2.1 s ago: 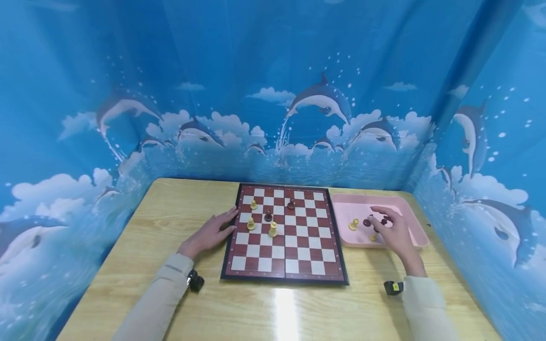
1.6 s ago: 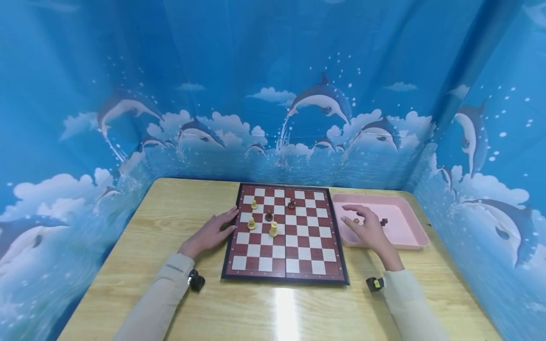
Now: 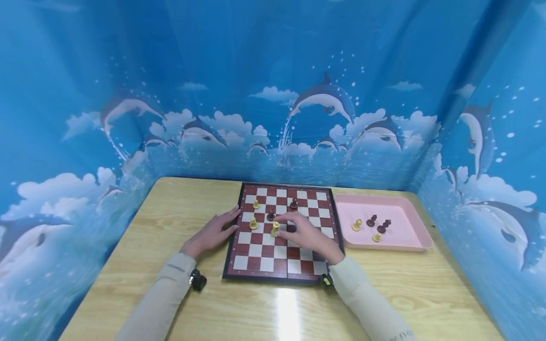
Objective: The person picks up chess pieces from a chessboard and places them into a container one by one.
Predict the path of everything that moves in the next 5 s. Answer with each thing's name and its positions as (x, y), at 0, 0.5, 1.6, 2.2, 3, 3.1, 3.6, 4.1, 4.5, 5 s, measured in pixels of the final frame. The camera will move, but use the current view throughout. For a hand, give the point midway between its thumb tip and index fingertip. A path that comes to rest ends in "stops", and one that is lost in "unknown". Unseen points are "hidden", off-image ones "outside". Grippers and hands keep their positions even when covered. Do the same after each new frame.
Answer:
tall yellow chess piece: (276, 229) (275, 230) (276, 228) (288, 227) (324, 223) (329, 222) (351, 227) (378, 229) (392, 230) (397, 228)
right hand: (273, 228) (272, 230) (274, 224) (285, 226) (323, 221) (328, 221) (352, 224) (378, 226) (393, 227) (399, 224)

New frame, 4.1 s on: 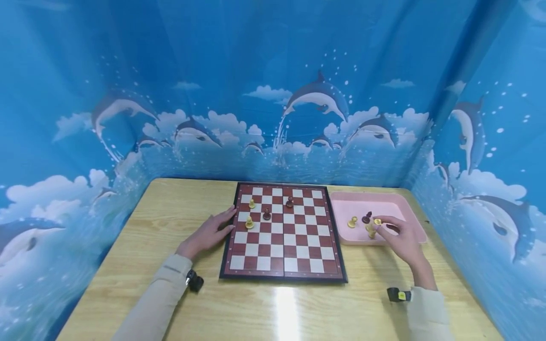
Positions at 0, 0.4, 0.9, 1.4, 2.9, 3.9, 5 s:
tall yellow chess piece: (373, 225) (387, 226) (392, 224) (391, 219) (387, 222) stops
right hand: (373, 223) (388, 224) (393, 221) (394, 216) (392, 209) (356, 200) (305, 198)

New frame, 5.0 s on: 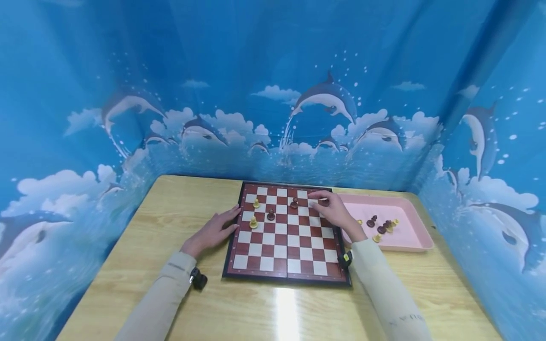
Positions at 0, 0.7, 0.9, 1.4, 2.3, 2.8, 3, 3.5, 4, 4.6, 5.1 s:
dark brown chess piece: (294, 204) (294, 204) (294, 204) (294, 204) (307, 198) (314, 201) (317, 202) (327, 205) (338, 208) (356, 212) (374, 219)
right hand: (310, 199) (294, 199) (292, 201) (292, 202) (304, 194) (313, 197) (316, 199) (325, 201) (336, 205) (356, 209) (374, 216)

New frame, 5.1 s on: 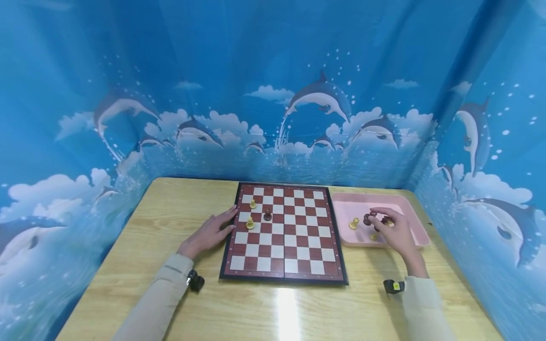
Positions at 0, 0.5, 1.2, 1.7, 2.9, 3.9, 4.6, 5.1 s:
dark brown chess piece: (369, 217) (383, 218) (397, 218) (404, 217) (391, 237) stops
right hand: (370, 214) (384, 215) (400, 215) (406, 215) (404, 215) (399, 212) (369, 210) (340, 208)

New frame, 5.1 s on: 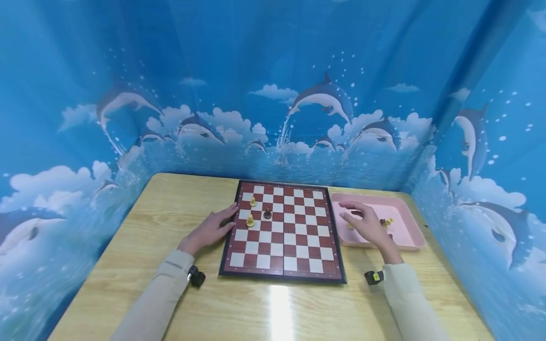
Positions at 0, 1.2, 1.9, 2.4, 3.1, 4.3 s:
dark brown chess piece: (267, 213) (267, 213) (267, 213) (267, 213) (289, 205) (334, 205)
right hand: (340, 208) (283, 206) (268, 211) (263, 212) (287, 203) (334, 202)

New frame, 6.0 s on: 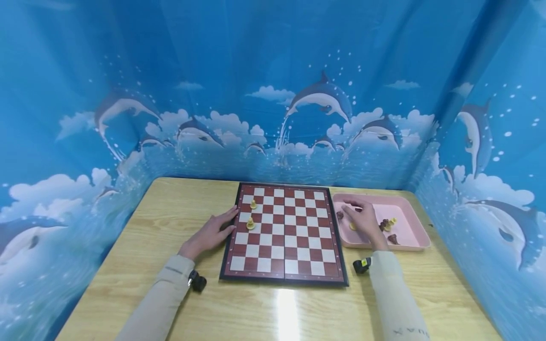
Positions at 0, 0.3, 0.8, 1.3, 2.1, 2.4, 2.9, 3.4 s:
dark brown chess piece: (340, 215) (343, 227) stops
right hand: (343, 203) (344, 202) (341, 200) (324, 200) (283, 207) (265, 213) (249, 220) (247, 222)

